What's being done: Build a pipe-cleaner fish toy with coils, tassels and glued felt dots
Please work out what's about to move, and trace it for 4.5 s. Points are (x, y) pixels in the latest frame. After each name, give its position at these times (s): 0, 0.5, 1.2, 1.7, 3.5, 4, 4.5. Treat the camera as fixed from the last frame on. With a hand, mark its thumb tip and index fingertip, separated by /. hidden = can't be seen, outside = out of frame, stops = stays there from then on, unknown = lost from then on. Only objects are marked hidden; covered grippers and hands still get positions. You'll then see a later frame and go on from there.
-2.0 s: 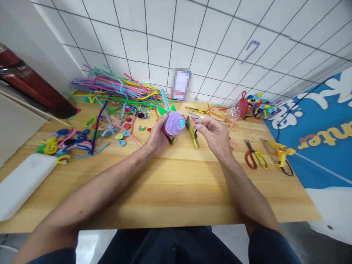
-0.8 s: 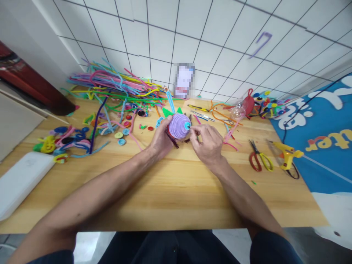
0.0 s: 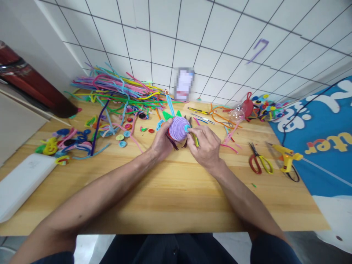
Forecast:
left hand: (173, 117)/(179, 119) (174, 118)/(180, 116) (177, 119)/(182, 115) (175, 118)/(179, 118) (177, 122)/(175, 119) (180, 125)/(174, 119) unknown
right hand: (190, 134)/(187, 131) (195, 132)/(191, 132) (194, 132)/(193, 134) (199, 128)/(196, 126) (208, 125)/(209, 133) (213, 121)/(218, 126) (176, 98)/(184, 98)

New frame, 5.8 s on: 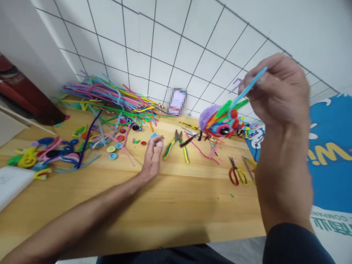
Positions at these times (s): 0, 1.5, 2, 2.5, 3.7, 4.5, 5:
colorful pipe-cleaner fish toy with blue loop and tassels: (219, 122) (291, 116) outside outside (296, 133) (282, 120) (212, 122)
left hand: (162, 142)/(164, 137) (154, 143)/(149, 144) (126, 123)/(113, 131) (152, 154)/(149, 147) (215, 129)/(213, 130) (184, 189)/(177, 193) (192, 200)/(189, 198)
right hand: (252, 77)/(254, 73) outside unknown

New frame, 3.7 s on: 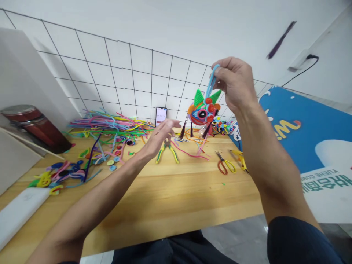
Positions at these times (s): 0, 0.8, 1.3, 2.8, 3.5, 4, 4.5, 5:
colorful pipe-cleaner fish toy with blue loop and tassels: (202, 112) (199, 108) (181, 123) (169, 145) (168, 145) (168, 147) (167, 156) (167, 153)
left hand: (173, 123)/(178, 126) (176, 185)/(171, 191) (185, 193)/(183, 192) (184, 193)/(183, 196) (184, 192)/(182, 195) (184, 193)/(182, 195) (184, 192)/(183, 192) (184, 193)/(183, 194)
right hand: (210, 68)/(219, 60) (204, 64)/(210, 67) (184, 96)/(187, 97) (169, 128)/(169, 128) (167, 126)/(168, 126) (164, 128)/(167, 131) (180, 142)/(180, 138) (174, 156)/(171, 154)

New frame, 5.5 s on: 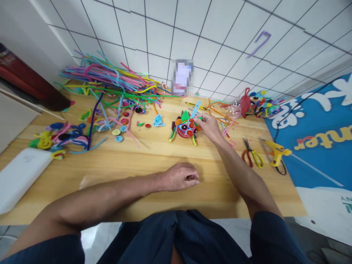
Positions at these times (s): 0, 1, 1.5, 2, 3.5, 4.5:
left hand: (199, 183)/(196, 183) (205, 193)/(207, 191) (233, 206)/(235, 172) (254, 217)/(248, 167) (165, 117)/(164, 119) (179, 87)/(174, 79)
right hand: (193, 119)/(193, 121) (191, 182)/(181, 167) (209, 187)/(199, 162) (217, 191)/(208, 166) (191, 189)/(196, 200) (156, 188)/(159, 185)

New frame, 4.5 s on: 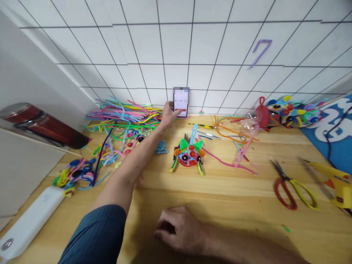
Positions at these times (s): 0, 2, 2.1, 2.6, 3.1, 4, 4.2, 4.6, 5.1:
left hand: (181, 110)/(175, 104) (164, 59)/(178, 80) (174, 61)/(189, 86) unknown
right hand: (153, 238)/(157, 232) (167, 202)/(158, 204) (168, 194)/(156, 200) (193, 181)/(161, 204) (198, 225)/(205, 237) (199, 215)/(197, 213) (207, 204)/(206, 200) (213, 192)/(212, 191) (212, 188)/(211, 187)

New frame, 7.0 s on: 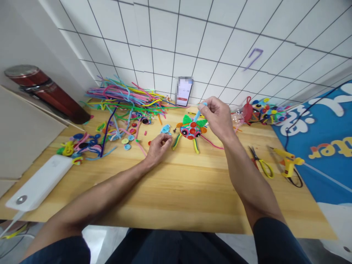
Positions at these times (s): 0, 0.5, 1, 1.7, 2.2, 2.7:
colorful pipe-cleaner fish toy with blue loop and tassels: (191, 131) (198, 115) (190, 137) (189, 135) (189, 138) (189, 139)
left hand: (171, 140)/(172, 140) (171, 140)/(172, 140) (170, 140)/(171, 140) (172, 140)/(172, 140) (173, 140)/(172, 140) (177, 143)/(176, 139)
right hand: (197, 103)/(201, 110) (205, 78)/(214, 87) (194, 110)/(199, 116) (189, 109)/(191, 114) (202, 118)/(196, 120) (196, 130)/(200, 136)

